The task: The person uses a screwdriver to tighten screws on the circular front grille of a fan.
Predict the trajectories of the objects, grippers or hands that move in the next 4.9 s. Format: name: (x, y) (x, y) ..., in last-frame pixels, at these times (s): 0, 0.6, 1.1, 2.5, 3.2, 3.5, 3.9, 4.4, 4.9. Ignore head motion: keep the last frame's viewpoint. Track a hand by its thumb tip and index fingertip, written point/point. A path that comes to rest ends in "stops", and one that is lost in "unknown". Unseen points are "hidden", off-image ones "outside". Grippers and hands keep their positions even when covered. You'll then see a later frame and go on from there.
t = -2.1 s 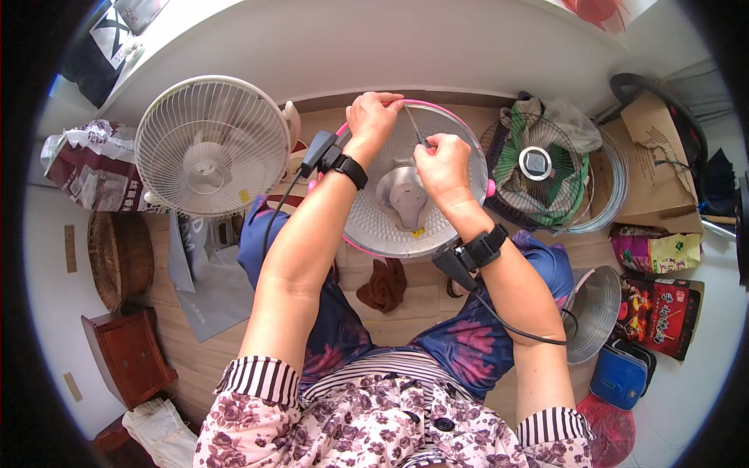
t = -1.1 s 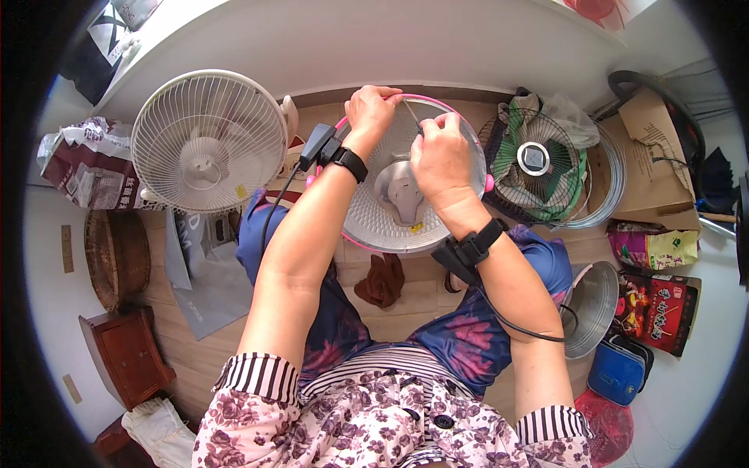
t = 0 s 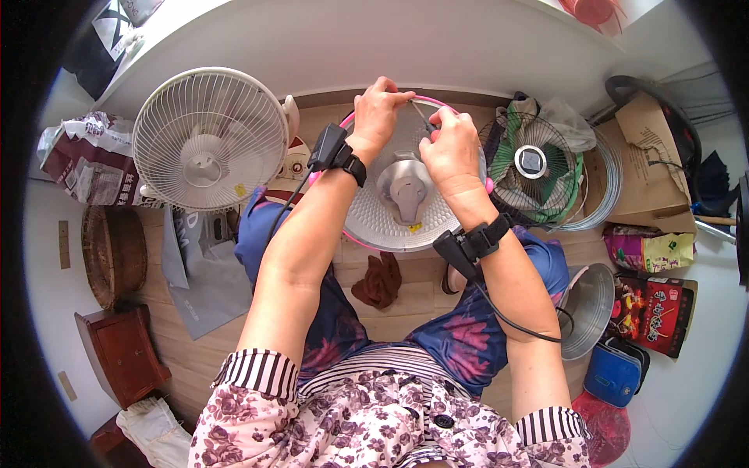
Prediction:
red-handled screwdriver: (428, 125) (428, 120) (426, 121) (428, 124) (428, 125) (430, 128) (423, 138) stops
left hand: (403, 100)/(413, 94) (398, 99)/(413, 96) (403, 104)/(410, 95) (401, 101)/(404, 87) (406, 101)/(404, 93) (404, 103)/(402, 86) (400, 102)/(398, 89) (391, 101)/(392, 93) (399, 101)/(399, 89)
right hand: (430, 135)/(435, 120) (427, 124)/(435, 120) (430, 128)/(434, 125) (428, 128)/(438, 121) (431, 127)/(436, 137) (433, 123)/(432, 137) (428, 133)/(419, 144) (425, 137)/(414, 149) (409, 148)/(422, 144)

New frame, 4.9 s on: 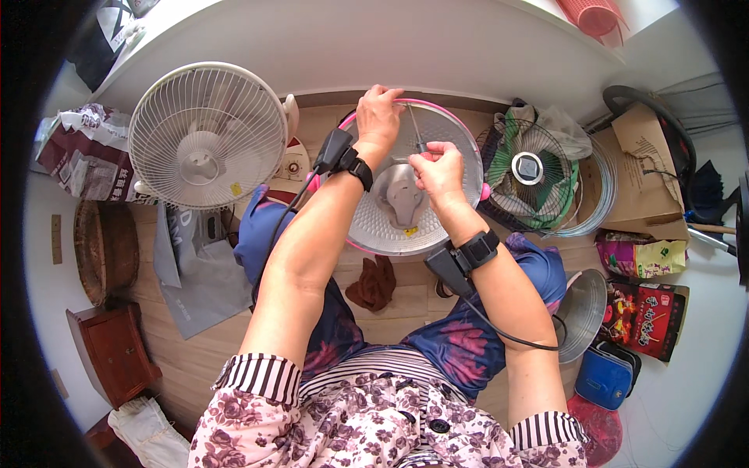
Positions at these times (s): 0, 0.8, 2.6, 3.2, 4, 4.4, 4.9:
red-handled screwdriver: (420, 145) (421, 140) (416, 133) (419, 139) (432, 155) (444, 168) (448, 174)
left hand: (401, 105)/(401, 93) (402, 105)/(404, 96) (355, 125)/(352, 116) (359, 121)/(348, 108) (380, 122)/(384, 108) (393, 131)/(396, 118) (404, 126)/(406, 116)
right hand: (410, 152)/(422, 149) (417, 146)/(414, 156) (409, 139)/(420, 131) (412, 145)/(415, 141) (429, 161)/(425, 159) (441, 176)/(442, 166) (442, 180)/(447, 166)

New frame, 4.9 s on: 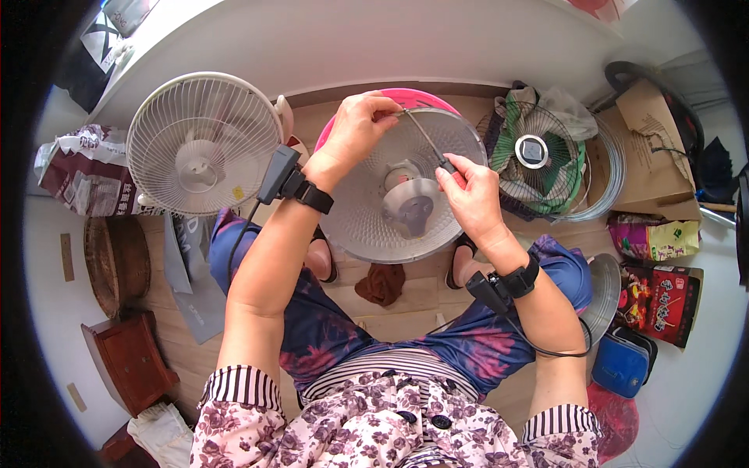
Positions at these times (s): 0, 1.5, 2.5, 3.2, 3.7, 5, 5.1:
red-handled screwdriver: (445, 163) (411, 133) stops
left hand: (396, 117)/(397, 107) (385, 95)/(384, 93) (390, 92)/(391, 91) (388, 91)/(388, 88) (387, 94)/(388, 87) (388, 102)/(389, 92) (389, 101)/(390, 92)
right hand: (439, 170)/(444, 155) (405, 137)/(407, 149) (404, 139)/(409, 143) (406, 137)/(409, 145) (407, 137)/(413, 144) (410, 141)/(415, 149) (410, 141)/(414, 150)

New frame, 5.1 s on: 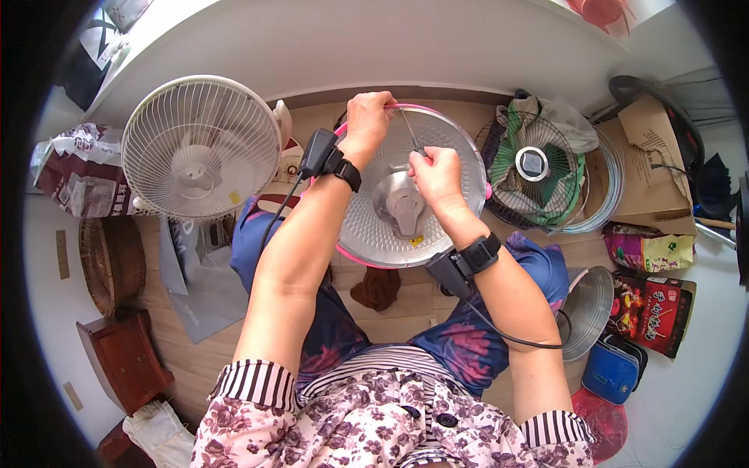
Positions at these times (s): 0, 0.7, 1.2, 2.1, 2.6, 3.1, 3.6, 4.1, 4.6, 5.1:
right hand: (412, 153)/(415, 162) (413, 153)/(427, 143) (415, 146)/(417, 151) (414, 140)/(421, 148) (410, 145)/(418, 148) (412, 142)/(419, 145) (404, 150)/(418, 145) (411, 138)/(410, 148) (407, 142)/(418, 144) (407, 131)/(408, 141)

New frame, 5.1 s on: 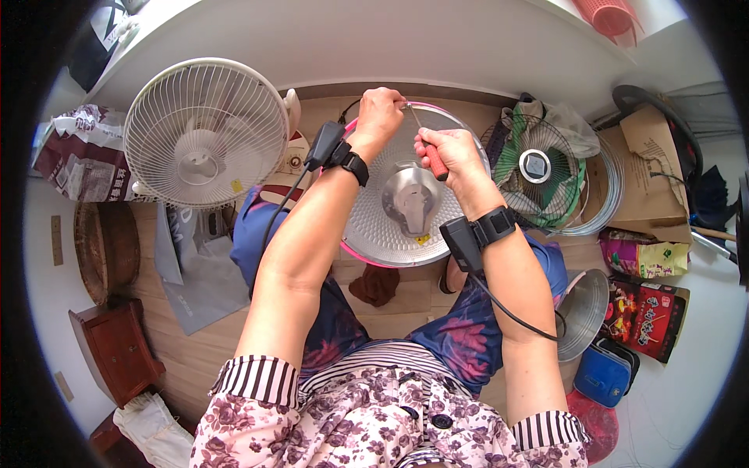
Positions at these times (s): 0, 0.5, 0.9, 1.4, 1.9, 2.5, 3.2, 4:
red-handled screwdriver: (428, 145) (436, 133) (456, 143) (469, 148) (454, 170) (450, 200) (456, 175) (425, 162)
silver fan dish with pink rim: (410, 186) (412, 190) (414, 188) (411, 188) (413, 185) (411, 187) (403, 180) (393, 176)
left hand: (400, 99)/(402, 96) (416, 108)/(417, 100) (411, 104)/(415, 96) (417, 104)/(411, 98) (406, 100)/(410, 93) (393, 112)/(401, 93) (392, 117)/(393, 107) (357, 140)/(372, 161)
right hand: (419, 127)/(420, 137) (438, 114)/(424, 120) (455, 120)/(446, 130) (453, 137)/(453, 153) (445, 163)/(447, 174) (443, 194)/(440, 210) (450, 186)/(445, 184) (432, 173)/(429, 171)

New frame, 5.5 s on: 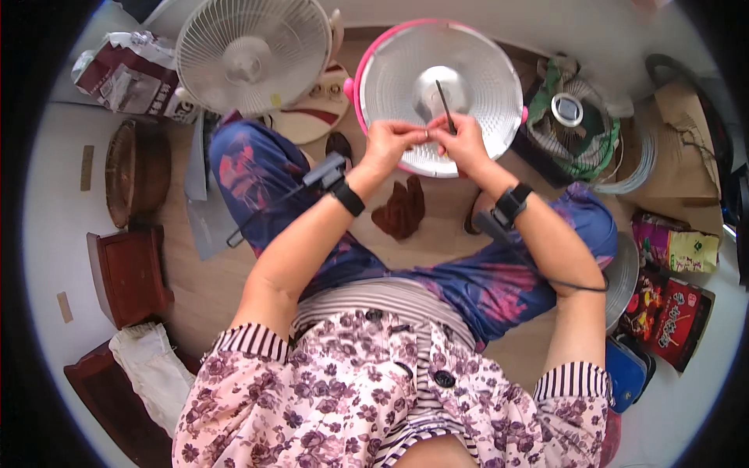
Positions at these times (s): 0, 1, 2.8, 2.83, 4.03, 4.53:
red-handled screwdriver: (449, 119) (462, 153) (553, 136) (558, 135) (542, 139) (535, 139)
left hand: (423, 131)/(423, 127) (435, 173)/(433, 170) (427, 166)/(430, 157) (427, 166)/(430, 157) (445, 167)/(450, 162) (443, 165)/(448, 162)
right hand: (431, 128)/(429, 127) (449, 166)/(449, 160) (530, 116)/(529, 113) (535, 116)/(535, 113) (525, 118)/(526, 117) (518, 123)/(517, 124)

